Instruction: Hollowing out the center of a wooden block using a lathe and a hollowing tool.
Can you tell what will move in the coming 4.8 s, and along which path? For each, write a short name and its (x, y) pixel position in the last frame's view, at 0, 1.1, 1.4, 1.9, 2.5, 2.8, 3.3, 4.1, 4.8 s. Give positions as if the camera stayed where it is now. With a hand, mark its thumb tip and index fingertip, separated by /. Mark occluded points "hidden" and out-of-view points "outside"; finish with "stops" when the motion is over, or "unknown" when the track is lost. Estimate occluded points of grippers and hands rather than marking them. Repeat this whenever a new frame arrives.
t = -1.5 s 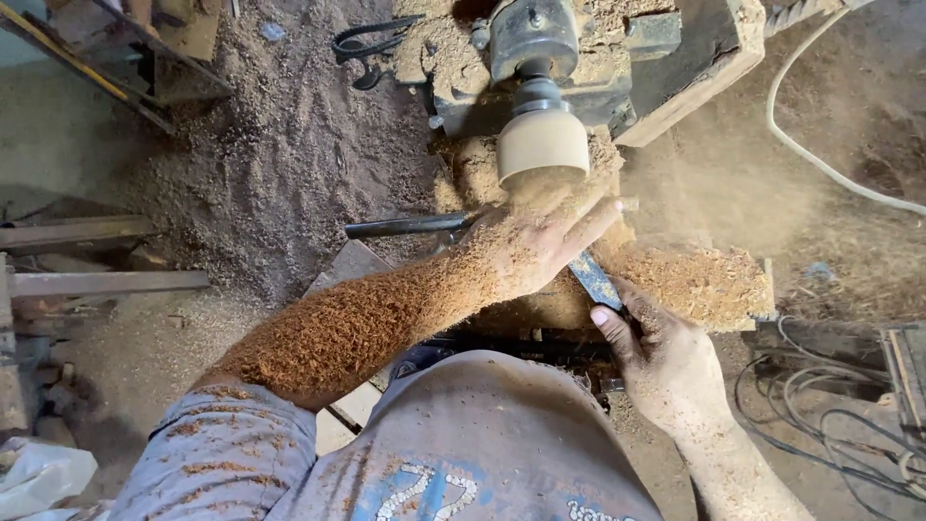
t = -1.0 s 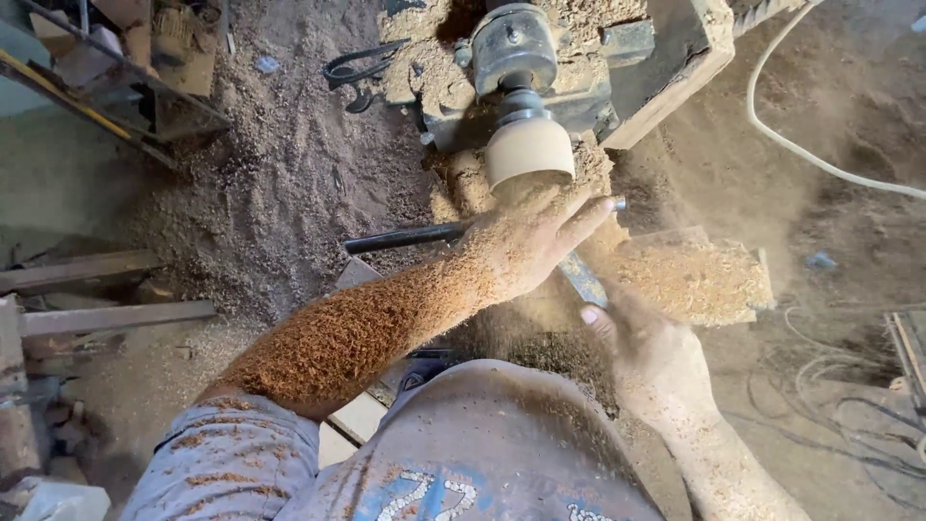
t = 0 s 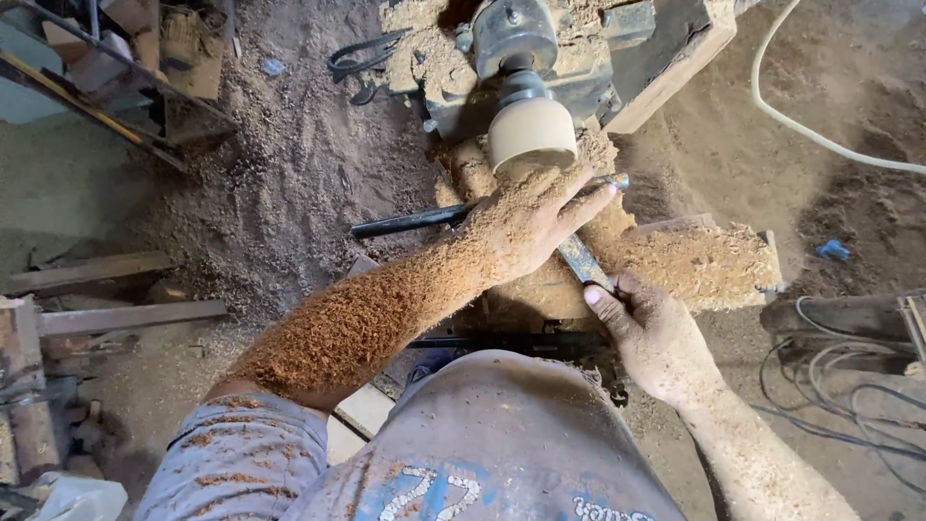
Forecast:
left hand: (563, 210)/(616, 192) (546, 221)/(603, 202) (544, 225)/(600, 205) (566, 250)/(600, 233) (570, 233)/(579, 220) (570, 223)/(576, 216) (562, 219)/(575, 210) (559, 228)/(560, 216) (561, 223)/(566, 210)
right hand: (591, 294)/(593, 300) (577, 293)/(580, 293) (572, 295)/(575, 292) (591, 309)/(588, 319) (602, 294)/(587, 300) (601, 287)/(594, 308) (598, 282)/(589, 296) (582, 285)/(584, 278) (570, 290)/(573, 287)

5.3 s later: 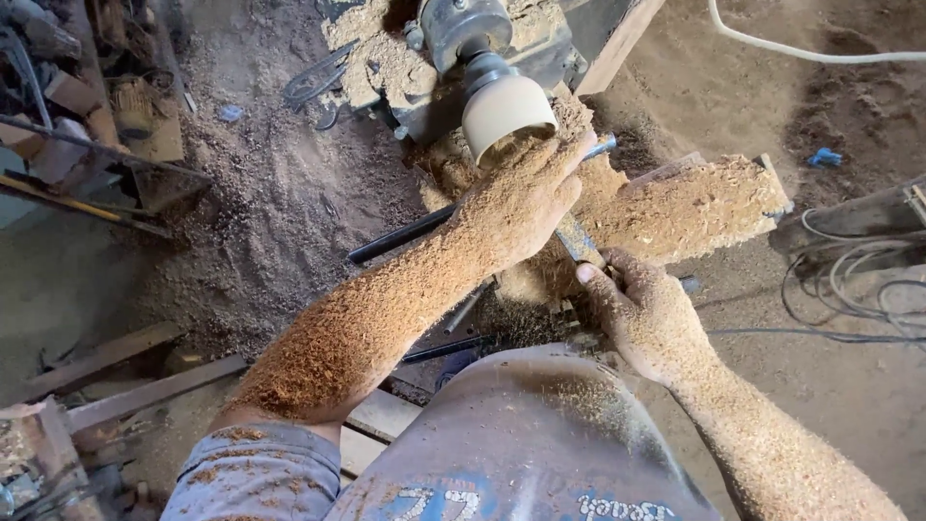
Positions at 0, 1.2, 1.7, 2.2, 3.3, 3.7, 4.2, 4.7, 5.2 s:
flat metal hollowing tool: (577, 243) (571, 255) (570, 253) (573, 252) (574, 251) (573, 256) (576, 262) (588, 258) (583, 258)
left hand: (563, 203)/(564, 191) (575, 199)/(564, 207) (572, 197)/(559, 198) (576, 203)/(564, 199) (566, 199)/(562, 204) (577, 204)/(559, 212) (565, 206)/(559, 213) (572, 206)/(564, 205) (571, 195)/(572, 190)
right hand: (582, 268)/(583, 269) (576, 279)/(566, 298) (572, 276)/(565, 293) (576, 280)/(570, 300) (577, 279)/(572, 298) (579, 281)/(573, 295) (582, 292)/(573, 307) (602, 282)/(601, 303) (590, 284)/(590, 306)

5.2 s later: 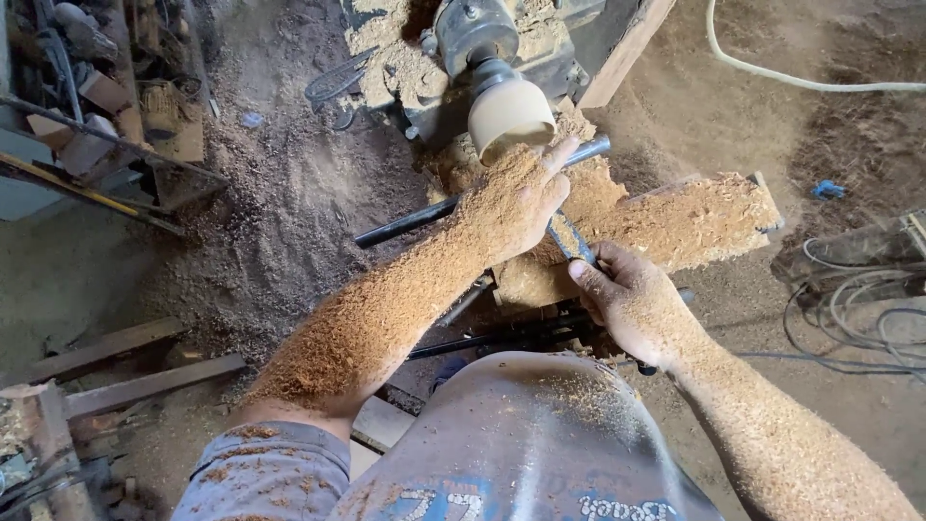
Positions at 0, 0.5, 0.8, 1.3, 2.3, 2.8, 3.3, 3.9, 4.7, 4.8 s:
flat metal hollowing tool: (570, 240) (568, 243) (565, 244) (563, 244) (560, 245) (564, 245) (575, 247) (598, 234) (589, 219) (589, 218)
left hand: (560, 179)/(563, 177) (566, 193)/(562, 189) (564, 190)/(559, 187) (568, 190)/(558, 195) (559, 196)/(564, 188) (565, 195)/(553, 201) (553, 199)/(556, 196) (571, 197)/(572, 194) (559, 190)/(560, 182) (554, 189)/(559, 181)
right hand: (576, 266)/(575, 287) (569, 262)/(578, 299) (566, 264)/(568, 293) (565, 266)/(561, 286) (567, 266)/(559, 277) (568, 269)/(562, 281) (586, 279)/(580, 295) (612, 253)/(628, 287) (605, 238)/(621, 267) (603, 237)/(620, 268)

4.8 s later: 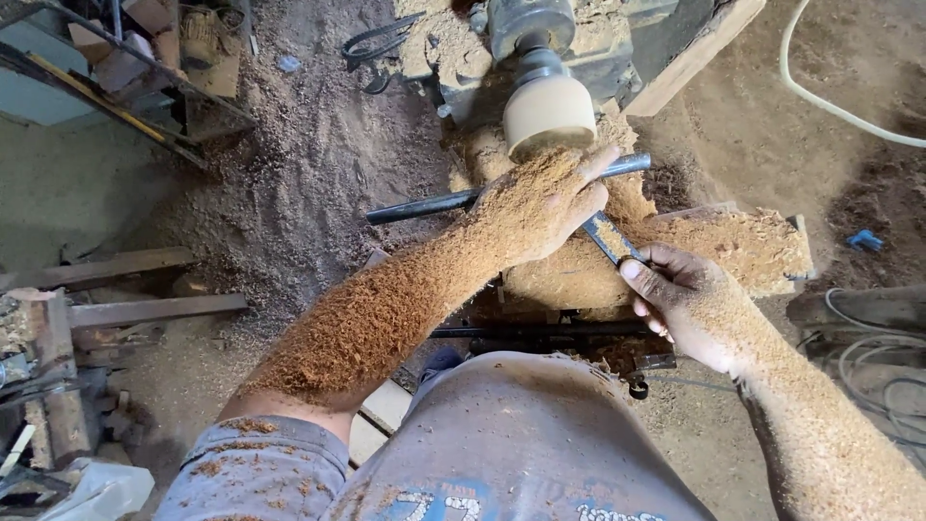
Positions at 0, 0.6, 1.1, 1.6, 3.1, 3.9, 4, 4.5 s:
flat metal hollowing tool: (612, 243) (606, 243) (601, 249) (603, 259) (592, 249) (585, 255) stops
left hand: (582, 205)/(589, 198) (588, 203)/(597, 195) (594, 211)/(604, 199) (588, 226)/(613, 202) (590, 207)/(601, 193) (564, 208)/(581, 206) (563, 208)/(580, 206) (571, 207)/(567, 198)
right hand: (624, 267)/(634, 302) (624, 269)/(615, 281) (616, 276)/(603, 285) (618, 287)/(608, 300) (597, 273)/(597, 303) (584, 280)/(593, 308) (585, 278)/(596, 310) (580, 276)/(572, 305)

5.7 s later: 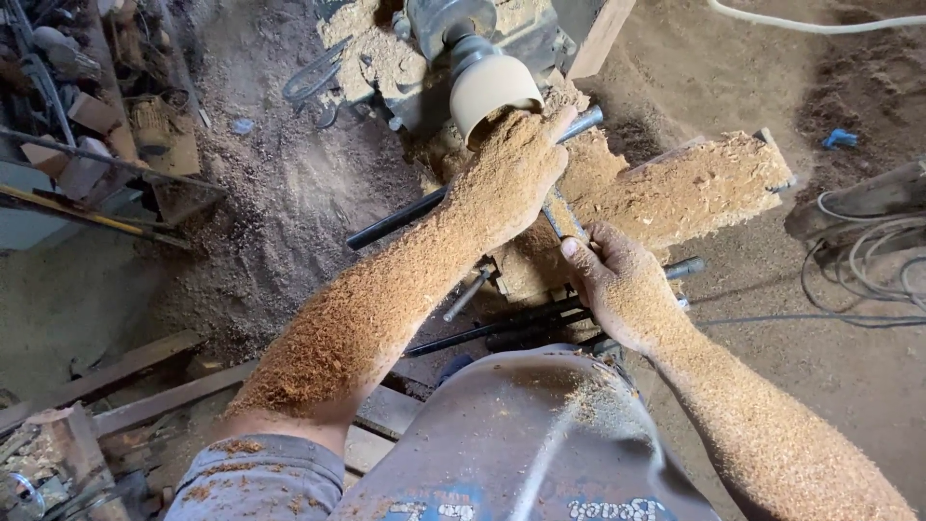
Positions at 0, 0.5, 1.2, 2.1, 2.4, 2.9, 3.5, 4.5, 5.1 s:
flat metal hollowing tool: (563, 220) (568, 220) (563, 220) (575, 215) (565, 221) (563, 216) (575, 208) (569, 209) (583, 195)
left hand: (556, 174)/(548, 167) (560, 173)/(551, 165) (559, 171)/(551, 163) (575, 166)/(562, 157) (571, 163)/(558, 154) (572, 160)/(556, 152) (576, 157)/(558, 150) (572, 151)/(553, 146) (573, 149)/(551, 145)
right hand: (574, 239)/(567, 258) (578, 241)/(580, 267) (574, 241)/(566, 258) (589, 235)/(599, 267) (575, 243)/(575, 274) (575, 241)/(572, 263) (583, 231)/(591, 261) (580, 233)/(579, 261) (603, 214)/(601, 235)

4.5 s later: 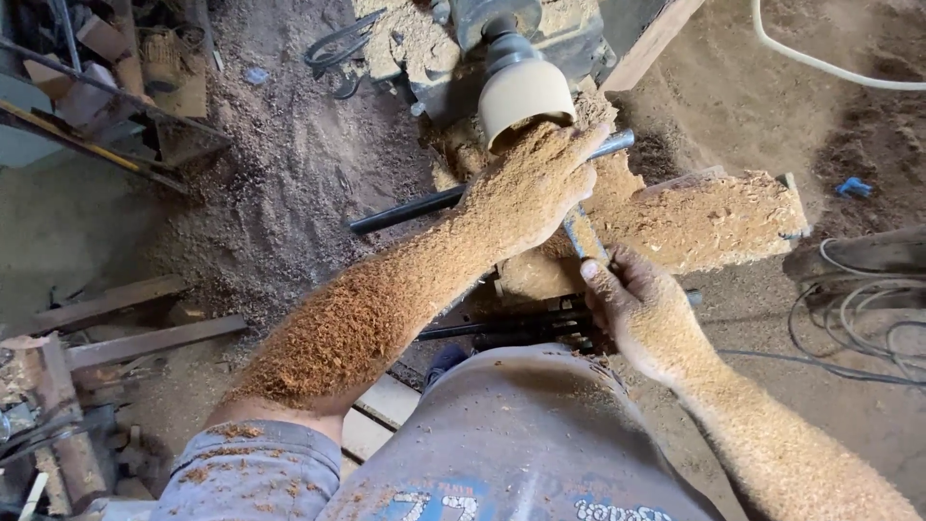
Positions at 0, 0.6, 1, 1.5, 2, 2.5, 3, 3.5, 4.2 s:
flat metal hollowing tool: (584, 239) (601, 226) (599, 233) (576, 243) (578, 242) (575, 246) (580, 246) (590, 239) (599, 236)
left hand: (599, 182)/(579, 172) (600, 179)/(578, 171) (598, 200)/(579, 184) (587, 186)/(577, 172) (592, 190)/(579, 180) (594, 193)/(580, 183) (596, 195)/(578, 188) stops
right hand: (591, 264)/(585, 291) (617, 248)/(611, 268) (617, 265)/(612, 285) (577, 267)/(573, 299) (579, 266)/(578, 299) (581, 269)/(575, 300) (583, 269)/(580, 298) (600, 264)/(600, 292) (616, 261)/(615, 288)

